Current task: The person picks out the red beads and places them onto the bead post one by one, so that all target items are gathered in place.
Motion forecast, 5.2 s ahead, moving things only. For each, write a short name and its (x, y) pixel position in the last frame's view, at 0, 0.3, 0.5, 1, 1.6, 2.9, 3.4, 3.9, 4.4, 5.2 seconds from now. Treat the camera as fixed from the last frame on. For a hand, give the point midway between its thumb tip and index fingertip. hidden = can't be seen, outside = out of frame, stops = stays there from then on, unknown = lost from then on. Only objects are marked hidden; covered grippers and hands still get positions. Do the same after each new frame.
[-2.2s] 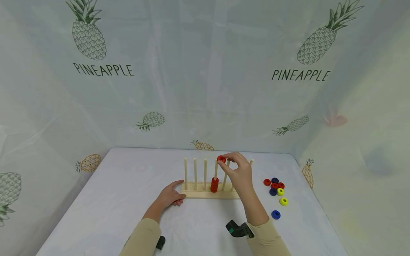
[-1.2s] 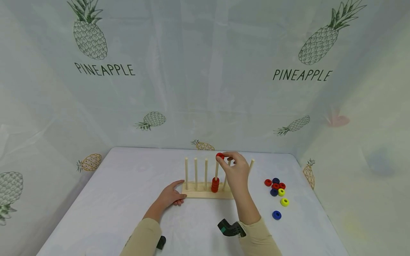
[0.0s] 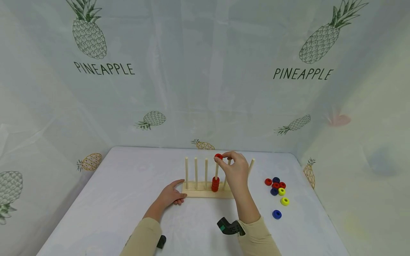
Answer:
red bead: (218, 156) (218, 157) (218, 157) (216, 177) stops
right hand: (219, 160) (219, 160) (219, 161) (219, 161) (223, 160) (254, 170) (262, 175) (267, 177) (269, 180) (270, 183)

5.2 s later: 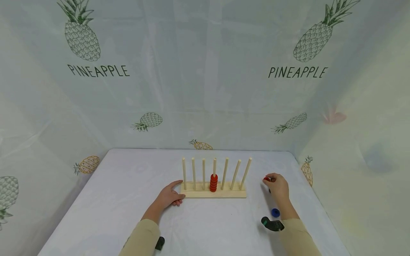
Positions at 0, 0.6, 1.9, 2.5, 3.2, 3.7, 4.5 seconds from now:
red bead: (267, 179) (267, 180) (267, 180) (265, 179) (258, 183) (253, 182) (240, 179)
right hand: (268, 182) (268, 183) (269, 183) (267, 183) (260, 186) (254, 187) (241, 184)

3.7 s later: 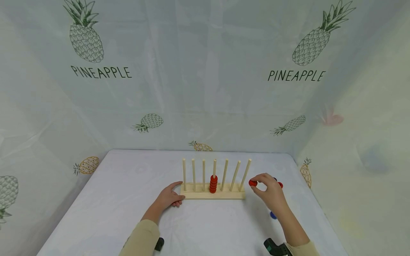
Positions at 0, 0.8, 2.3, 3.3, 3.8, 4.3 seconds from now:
red bead: (253, 183) (240, 179) (220, 160) (217, 158) stops
right hand: (254, 188) (241, 185) (219, 163) stops

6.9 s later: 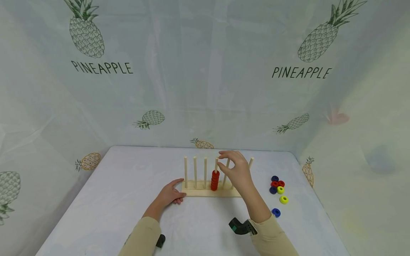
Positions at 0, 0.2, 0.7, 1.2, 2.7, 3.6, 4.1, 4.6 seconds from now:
right hand: (219, 163) (222, 164) (230, 171) (240, 176) (268, 186) (281, 190) stops

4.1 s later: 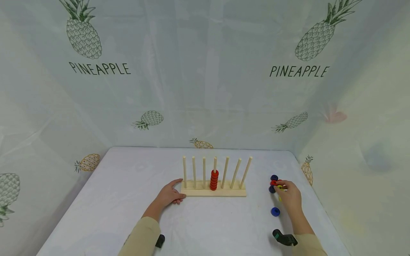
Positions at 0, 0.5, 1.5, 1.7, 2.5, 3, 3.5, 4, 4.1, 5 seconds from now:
red bead: (274, 183) (274, 183) (274, 183) (274, 183) (274, 182) (274, 182) (273, 178) (269, 177) (268, 177) (260, 176)
right hand: (280, 188) (278, 187) (279, 186) (278, 186) (278, 186) (277, 184) (275, 181) (272, 180) (271, 180) (261, 177)

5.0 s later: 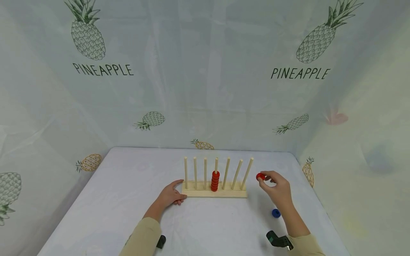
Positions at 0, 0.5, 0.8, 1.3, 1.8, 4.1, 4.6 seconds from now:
red bead: (261, 176) (255, 175) (251, 173) (242, 167) (236, 162) (219, 154) (218, 155)
right hand: (262, 178) (256, 177) (252, 175) (243, 169) (237, 165) (218, 156) (217, 157)

